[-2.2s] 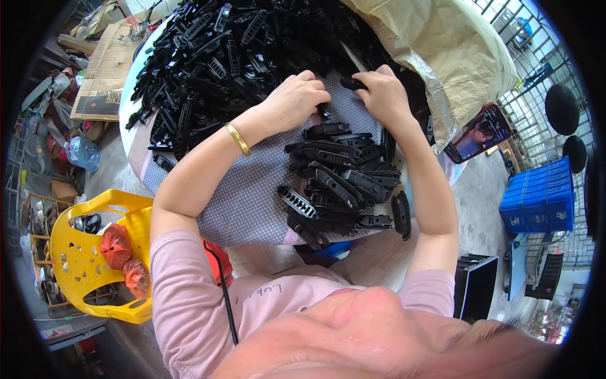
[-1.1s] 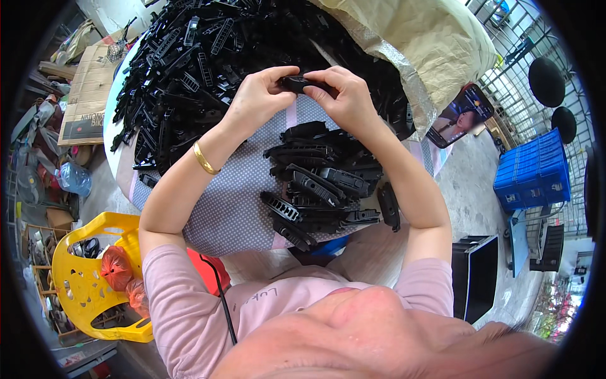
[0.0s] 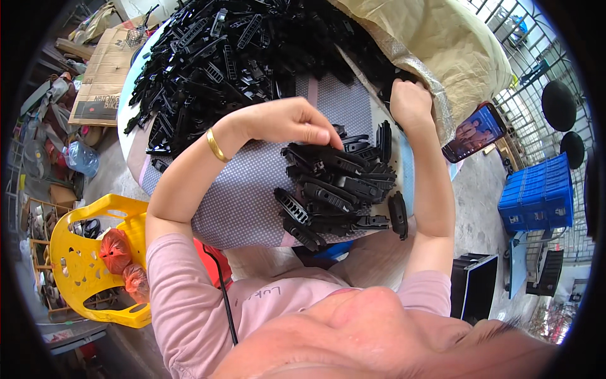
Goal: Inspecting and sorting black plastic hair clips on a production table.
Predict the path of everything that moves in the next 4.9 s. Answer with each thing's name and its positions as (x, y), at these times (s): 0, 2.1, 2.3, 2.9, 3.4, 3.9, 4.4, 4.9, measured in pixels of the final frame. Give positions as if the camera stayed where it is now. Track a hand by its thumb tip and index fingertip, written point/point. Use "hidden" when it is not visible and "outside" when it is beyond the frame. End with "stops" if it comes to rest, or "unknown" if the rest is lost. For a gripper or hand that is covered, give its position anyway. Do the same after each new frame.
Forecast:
black plastic hair clip: hidden hidden hidden (344, 100) (312, 72) (325, 82) stops
left hand: (328, 141)/(341, 136) (327, 89)/(330, 70) (330, 91)/(331, 71) (339, 103)/(345, 88) (317, 67)/(324, 66) (320, 92)/(324, 72) (325, 91)/(326, 73) (326, 93)/(329, 75)
right hand: (401, 92)/(401, 89) (338, 103)/(344, 77) (342, 101)/(346, 80) (369, 92)/(384, 93) (360, 85)/(363, 66) (333, 100)/(334, 76) (327, 101)/(336, 74) (343, 98)/(339, 85)

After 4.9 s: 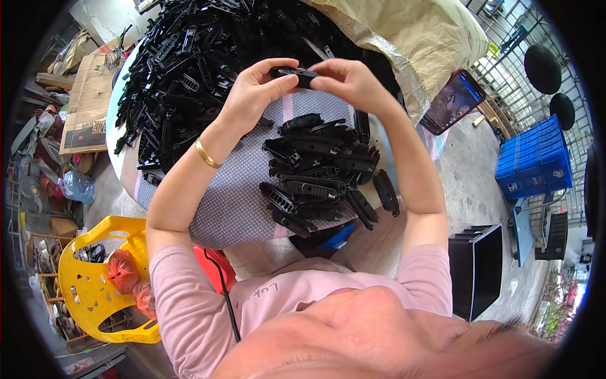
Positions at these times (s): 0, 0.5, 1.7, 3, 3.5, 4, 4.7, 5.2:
large heap of black hair clip parts: (218, 66) (218, 66) (218, 66) (218, 69) (228, 77) (235, 100) (246, 99) (246, 99)
small pile of black hair clips: (320, 172) (323, 177) (340, 206) hidden hidden hidden hidden hidden
black plastic hair clip: (295, 76) (308, 128) hidden hidden hidden hidden hidden hidden
left hand: (296, 84)/(298, 67) (312, 177)/(306, 127) (333, 229)/(351, 180) (155, 66)/(160, 71) (212, 37)/(200, 27) (249, 28)/(240, 9) (311, 176)/(317, 165) (310, 159)/(311, 133)
right hand: (314, 86)/(310, 75) (333, 145)/(319, 113) (361, 177)/(355, 158) outside (303, 20)/(318, 9) (299, 48)/(315, 33) (330, 100)/(330, 85) (365, 146)/(370, 127)

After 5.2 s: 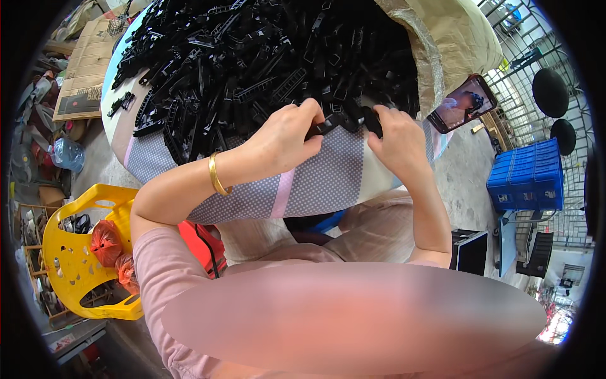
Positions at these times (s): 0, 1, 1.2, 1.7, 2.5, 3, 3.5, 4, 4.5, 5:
black plastic hair clip: (327, 125) (326, 125) (317, 127) (330, 144) (342, 161) stops
black plastic hair clip: hidden hidden hidden hidden (383, 127) (364, 119) (338, 114) (340, 130) (344, 144) (340, 148)
left hand: (315, 139)/(320, 113) (312, 143)/(330, 123) (322, 151)/(327, 122) (314, 163)/(330, 138) (328, 133)/(342, 123) (328, 105)/(323, 98) (318, 89)/(329, 97) (327, 141)/(335, 118) (306, 97)/(304, 64) (286, 76)/(293, 51)
right hand: (371, 133)/(378, 115) (347, 147)/(338, 125) (340, 153)/(331, 129) (337, 164)/(344, 141) (382, 132)/(386, 110) (367, 139)/(377, 112) (347, 133)/(356, 117) (342, 154)/(346, 121) (353, 158)/(353, 137) (372, 123)/(371, 96)

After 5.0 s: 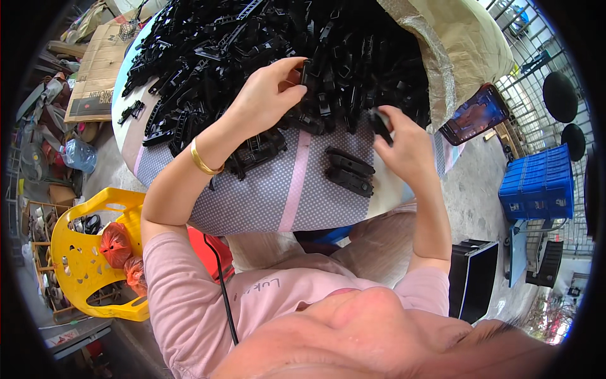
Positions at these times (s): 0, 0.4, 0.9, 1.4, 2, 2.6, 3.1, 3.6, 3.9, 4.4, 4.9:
black plastic hair clip: (381, 127) (361, 130) (347, 131) (350, 137) (376, 177) stops
black plastic hair clip: hidden hidden hidden hidden hidden (384, 101) (343, 125) (343, 139) (345, 140) (340, 162) (345, 167)
left hand: (295, 87)/(302, 61) (328, 128)/(338, 107) (339, 144)/(348, 110) (329, 145)/(343, 122) (298, 105)/(307, 89) (309, 118)/(310, 105) (317, 134)/(336, 114) (325, 145)/(342, 113) (331, 153)/(346, 123) (270, 110)/(270, 91) (308, 105)/(319, 92)
right hand: (383, 135)/(383, 107) (377, 127)/(370, 119) (353, 134)/(364, 121) (352, 158)/(362, 125) (386, 153)/(378, 139) (376, 111)/(380, 79) (348, 135)/(347, 118) (344, 156)/(351, 116) (350, 155)/(356, 128) (360, 157)/(354, 146) (375, 108)/(373, 92)

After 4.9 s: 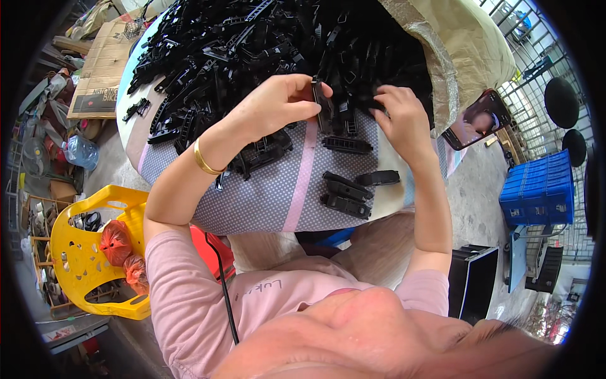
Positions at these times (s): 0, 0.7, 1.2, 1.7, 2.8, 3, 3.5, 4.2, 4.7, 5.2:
black plastic hair clip: (320, 102) (335, 136) (347, 143) (352, 143) (331, 180) stops
black plastic hair clip: hidden hidden hidden hidden hidden hidden (326, 119) (337, 137) (348, 142) (353, 173)
left hand: (316, 107)/(327, 95) (335, 123)/(339, 126) (332, 156)/(348, 127) (336, 156)/(352, 126) (333, 188)/(347, 161) (340, 149)/(359, 119) (338, 125)/(332, 112) (335, 115)/(339, 129) (336, 152)/(347, 128) (340, 186)/(352, 161)
right hand: (381, 112)/(379, 97) (352, 148)/(353, 141) (355, 165)/(357, 127) (357, 161)/(361, 129) (368, 131)/(372, 116) (356, 145)/(354, 132) (367, 130)/(353, 117) (350, 148)/(348, 125) (350, 161)/(354, 133) (372, 106)/(375, 89)

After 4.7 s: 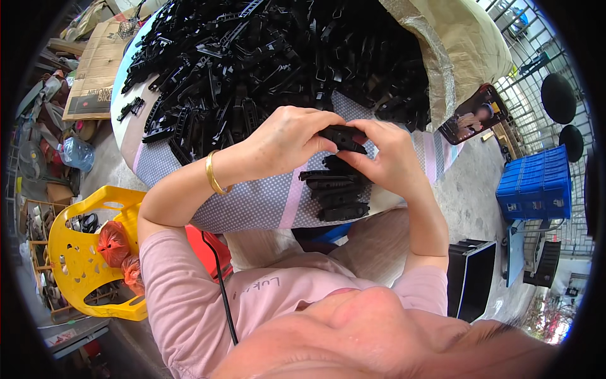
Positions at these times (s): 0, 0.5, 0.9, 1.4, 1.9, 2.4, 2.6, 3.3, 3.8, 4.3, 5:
black plastic hair clip: (343, 137) (349, 168) stops
black plastic hair clip: hidden hidden (328, 123) (331, 119) (330, 114) (328, 107) (331, 111) (341, 130) (337, 142) (331, 156) (331, 156)
black plastic hair clip: hidden hidden hidden hidden (380, 96) (331, 142) (337, 127) (343, 134) (338, 143) (331, 156) (331, 156)
black plastic hair clip: hidden hidden hidden hidden hidden hidden hidden hidden hidden (376, 121) (351, 121)
left hand: (331, 148)/(342, 123) (336, 182)/(347, 157) (331, 138)/(331, 122) (327, 121)/(332, 110) (326, 117)/(332, 105) (332, 105)/(341, 103) (334, 103)/(341, 116) (328, 140)/(340, 111) (331, 156)/(341, 131) (319, 122)/(328, 113) (334, 102)/(328, 76)
right hand: (345, 156)/(348, 128) (367, 100)/(369, 83) (364, 116)/(370, 108) (403, 115)/(392, 95) (384, 105)/(377, 85) (341, 143)/(339, 119) (347, 135)/(352, 110) (345, 148)/(348, 110) (370, 136)/(365, 108) (379, 131)/(374, 114) (365, 115)/(354, 108)

